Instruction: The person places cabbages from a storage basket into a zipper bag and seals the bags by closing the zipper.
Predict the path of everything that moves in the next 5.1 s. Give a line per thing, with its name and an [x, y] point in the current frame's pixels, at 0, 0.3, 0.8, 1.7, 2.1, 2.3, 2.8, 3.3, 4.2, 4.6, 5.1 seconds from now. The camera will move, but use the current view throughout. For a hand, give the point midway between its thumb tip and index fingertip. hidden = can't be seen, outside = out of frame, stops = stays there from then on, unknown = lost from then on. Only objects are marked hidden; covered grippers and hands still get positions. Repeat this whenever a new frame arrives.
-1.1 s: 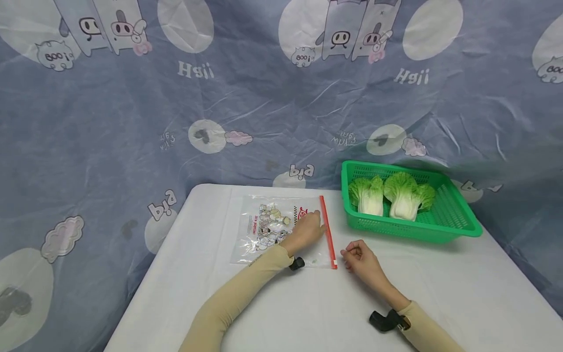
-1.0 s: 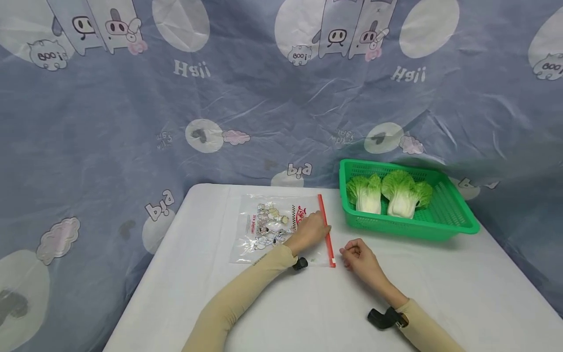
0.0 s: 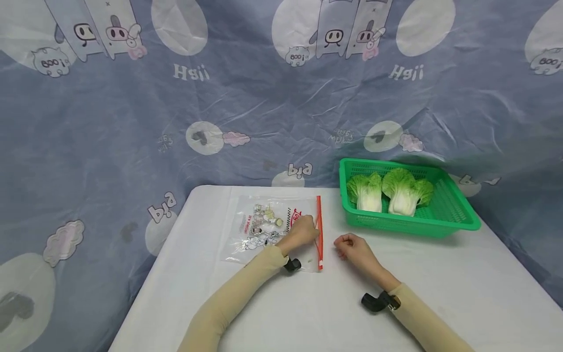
clear zipper bag with red seal: [277, 232] [268, 228] [262, 216] [262, 222] stops
green and white cabbage: [367, 193] [367, 193] [367, 193] [367, 193] [367, 193] [367, 193] [367, 193] [367, 193] [369, 189] [376, 176] [362, 176]
left hand: [321, 232] [313, 223] [287, 193] [294, 199] [300, 204] [303, 207] stops
right hand: [342, 244] [321, 230] [312, 220] [315, 217] [338, 202] [360, 193] [375, 191] [377, 198] [378, 197] [389, 180] [371, 179]

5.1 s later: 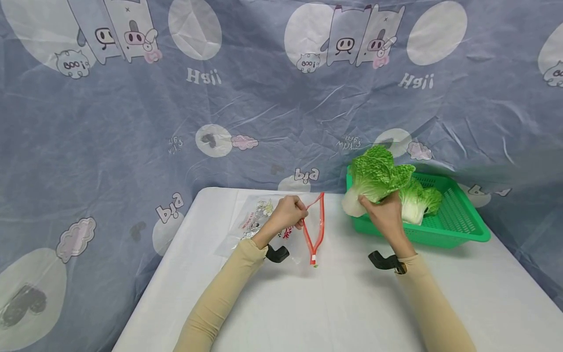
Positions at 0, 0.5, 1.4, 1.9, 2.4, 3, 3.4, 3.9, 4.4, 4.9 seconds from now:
clear zipper bag with red seal: [271, 228] [272, 228] [278, 224] [282, 225] [279, 227] [284, 227] [280, 225] [286, 229] [292, 230] [303, 227]
green and white cabbage: [371, 182] [334, 201] [318, 225] [318, 227] [315, 229] [317, 225] [312, 222] [309, 234] stops
left hand: [313, 213] [313, 212] [315, 203] [318, 205] [317, 203] [326, 204] [318, 198] [329, 206] [324, 202] [320, 204]
right hand: [379, 186] [342, 210] [324, 228] [321, 231] [317, 232] [318, 226] [314, 222] [317, 234] [331, 229] [341, 212]

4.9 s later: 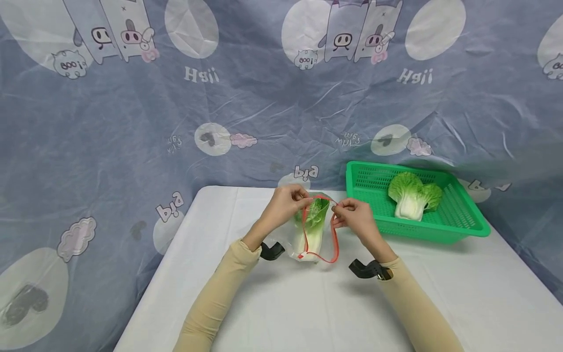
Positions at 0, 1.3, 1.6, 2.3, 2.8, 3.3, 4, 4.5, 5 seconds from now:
clear zipper bag with red seal: [303, 225] [326, 205] [323, 198] [309, 195] [311, 203] [306, 201] [297, 199] [298, 213] [304, 215]
green and white cabbage: [310, 227] [330, 205] [326, 199] [313, 194] [311, 207] [304, 214] [290, 204] [292, 203] [299, 224]
left hand: [319, 201] [310, 203] [298, 182] [276, 159] [279, 158] [271, 156] [282, 200] [319, 216] [328, 196]
right hand: [340, 209] [368, 192] [368, 187] [359, 188] [360, 181] [358, 175] [339, 177] [341, 188] [380, 178]

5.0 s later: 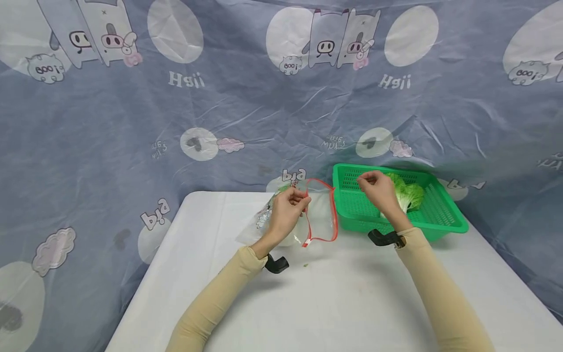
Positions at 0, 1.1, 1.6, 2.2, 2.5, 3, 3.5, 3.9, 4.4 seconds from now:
green and white cabbage: [404, 195] [394, 195] [398, 183] [391, 173] [362, 187] [322, 212] [316, 219] [315, 222] [314, 226]
right hand: [365, 179] [403, 200] [412, 188] [399, 175] [363, 193] [327, 222] [321, 225] [324, 235] [317, 231]

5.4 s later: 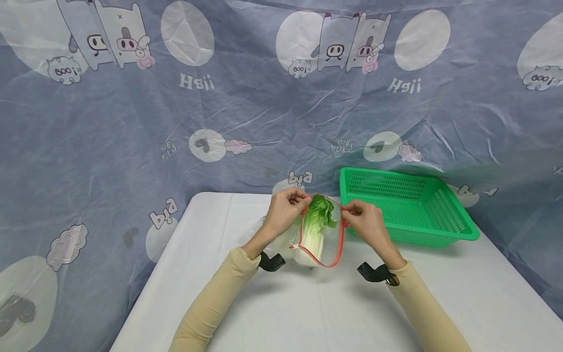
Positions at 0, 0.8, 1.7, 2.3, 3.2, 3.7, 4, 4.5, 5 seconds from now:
clear zipper bag with red seal: [305, 230] [320, 219] [305, 201] [283, 204] [288, 221] [284, 212] [286, 208] [290, 207] [286, 182]
green and white cabbage: hidden hidden [293, 216] [265, 219] [277, 232] [274, 229] [268, 226] [275, 223] [274, 189]
green and white cabbage: [314, 228] [324, 216] [308, 200] [286, 202] [303, 224] [296, 210] [289, 207] [294, 203] [287, 178]
left hand: [317, 200] [302, 237] [276, 180] [262, 167] [311, 197] [274, 173] [258, 166] [258, 166] [251, 171]
right hand: [347, 212] [355, 192] [359, 187] [340, 195] [314, 199] [331, 203] [350, 204] [352, 194] [341, 181]

